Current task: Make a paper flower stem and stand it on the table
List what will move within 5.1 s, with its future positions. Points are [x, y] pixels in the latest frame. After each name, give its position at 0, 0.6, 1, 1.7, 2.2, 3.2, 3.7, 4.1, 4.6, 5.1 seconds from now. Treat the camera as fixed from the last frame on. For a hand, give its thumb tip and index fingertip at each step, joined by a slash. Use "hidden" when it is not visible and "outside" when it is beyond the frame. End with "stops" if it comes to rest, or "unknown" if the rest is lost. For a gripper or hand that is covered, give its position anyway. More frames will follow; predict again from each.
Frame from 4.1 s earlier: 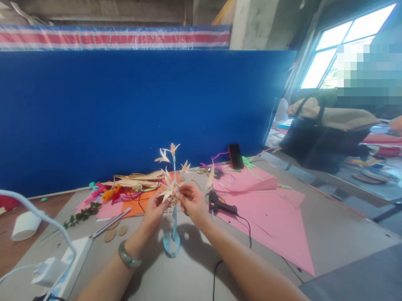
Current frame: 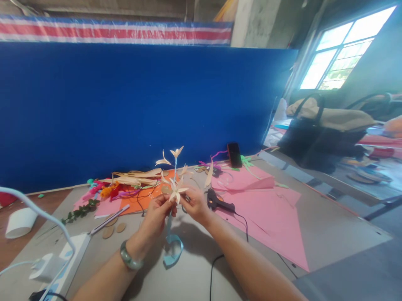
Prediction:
paper flower stem with blue ribbon: [173, 193] [174, 194] [174, 193] [163, 193] [160, 189] [169, 194] stops
black hot glue gun: [219, 203] [219, 203] [219, 203] [219, 203] [219, 203] [205, 194] [183, 194] stops
left hand: [176, 196]/[176, 204] [177, 198]/[175, 206] [176, 197]/[175, 201] [163, 189]/[161, 189] [161, 187]/[162, 188] [171, 193]/[170, 194] [173, 195]/[171, 193] stops
right hand: [177, 195]/[176, 198] [179, 196]/[176, 200] [177, 197]/[176, 201] [165, 206]/[167, 206] [180, 195]/[181, 195] [209, 200]/[208, 199] [185, 199]/[190, 206] stops

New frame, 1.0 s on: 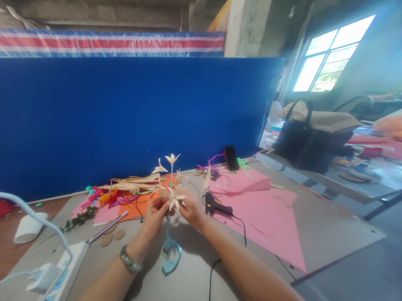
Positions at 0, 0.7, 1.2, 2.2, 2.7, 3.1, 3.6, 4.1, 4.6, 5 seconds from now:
paper flower stem with blue ribbon: [171, 197] [160, 197] [157, 194] [166, 198] stops
black hot glue gun: [216, 207] [216, 207] [216, 207] [201, 198] [179, 198] stops
left hand: [173, 201]/[172, 205] [160, 194]/[158, 193] [158, 192]/[159, 193] [168, 198]/[168, 198] [170, 199]/[169, 198] [171, 200]/[169, 198] stops
right hand: [175, 201]/[174, 205] [163, 211]/[165, 210] [177, 199]/[178, 200] [206, 204]/[205, 202] [182, 203]/[186, 210] [181, 204]/[186, 212] [181, 204]/[186, 211] [181, 204]/[187, 213] [182, 204]/[187, 210] [181, 206]/[185, 209]

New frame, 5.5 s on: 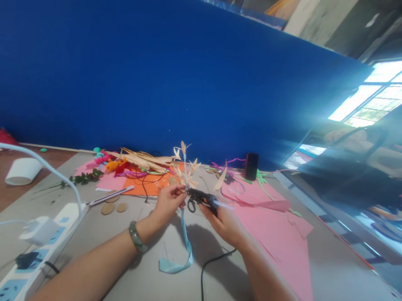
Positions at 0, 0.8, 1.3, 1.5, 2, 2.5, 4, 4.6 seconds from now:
paper flower stem with blue ribbon: [185, 187] [192, 190] [196, 194] [198, 194] [200, 195] [200, 195] [199, 198] [201, 199]
black hot glue gun: [203, 198] [204, 212] [207, 224] stops
left hand: [189, 195]/[186, 188] [197, 200]/[192, 194] [198, 208]/[196, 202] [198, 208]/[195, 203] [201, 209]/[196, 203] [203, 209]/[197, 205] [201, 210]/[196, 212] [201, 212]/[197, 213]
right hand: [202, 204]/[201, 208] [206, 210]/[203, 198] [199, 197]/[199, 198] [200, 198]/[199, 200] [201, 202]/[201, 201] [203, 201]/[204, 200] [202, 207]/[205, 212] [201, 208]/[205, 206]

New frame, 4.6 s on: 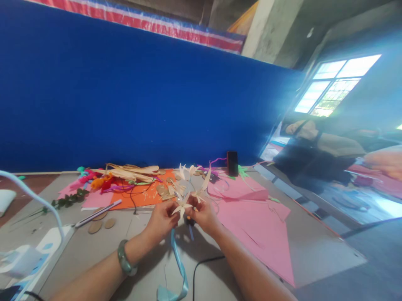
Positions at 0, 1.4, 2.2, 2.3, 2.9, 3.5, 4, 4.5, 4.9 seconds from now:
paper flower stem with blue ribbon: [183, 201] [182, 201] [182, 200] [182, 200] [181, 201] [180, 202] [173, 199] stops
left hand: [184, 212]/[181, 215] [181, 212]/[181, 213] [187, 213]/[181, 216] [187, 213]/[180, 216] [180, 214]/[178, 215] [184, 214]/[180, 216] [175, 202]/[172, 202] stops
right hand: [183, 209]/[187, 206] [185, 207]/[184, 208] [184, 206]/[187, 210] [184, 206]/[186, 210] [184, 208]/[185, 213] [184, 212]/[181, 216] [175, 213]/[179, 213] [174, 211]/[174, 216] [177, 208]/[178, 214]

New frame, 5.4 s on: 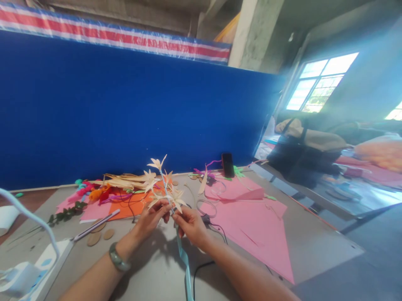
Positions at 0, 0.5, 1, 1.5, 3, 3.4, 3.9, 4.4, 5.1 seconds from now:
paper flower stem with blue ribbon: [170, 201] [170, 202] [171, 201] [173, 201] [177, 206] [179, 206] [178, 205] stops
left hand: [171, 205]/[170, 211] [171, 207]/[170, 213] [170, 207]/[172, 208] [173, 208]/[174, 205] [178, 213]/[176, 217] [180, 215]/[176, 219] [181, 214]/[178, 218] [180, 213]/[176, 217] [178, 212]/[174, 217]
right hand: [173, 214]/[175, 221] [173, 216]/[171, 223] [174, 214]/[176, 221] [176, 211]/[177, 219] [182, 212]/[180, 211] [184, 213]/[181, 214] [184, 213]/[184, 218] [183, 215]/[181, 219] [183, 216]/[177, 216]

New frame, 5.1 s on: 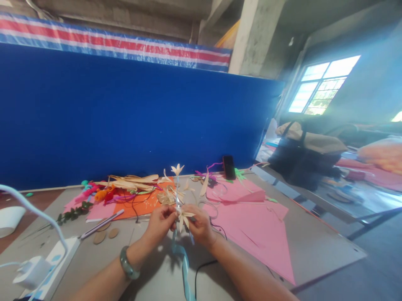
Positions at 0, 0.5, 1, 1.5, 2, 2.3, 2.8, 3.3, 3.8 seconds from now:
left hand: [180, 212]/[176, 217] [175, 205]/[172, 209] [175, 207]/[173, 210] [176, 207]/[175, 210] [174, 203]/[174, 210] [174, 205]/[174, 211] [174, 203]/[175, 210] [175, 206]/[176, 209] [176, 207]/[173, 213]
right hand: [185, 216]/[179, 216] [181, 211]/[179, 208] [175, 213]/[175, 222] [175, 212]/[176, 223] [175, 213]/[177, 224] [174, 214]/[179, 225] [176, 212]/[177, 221] stops

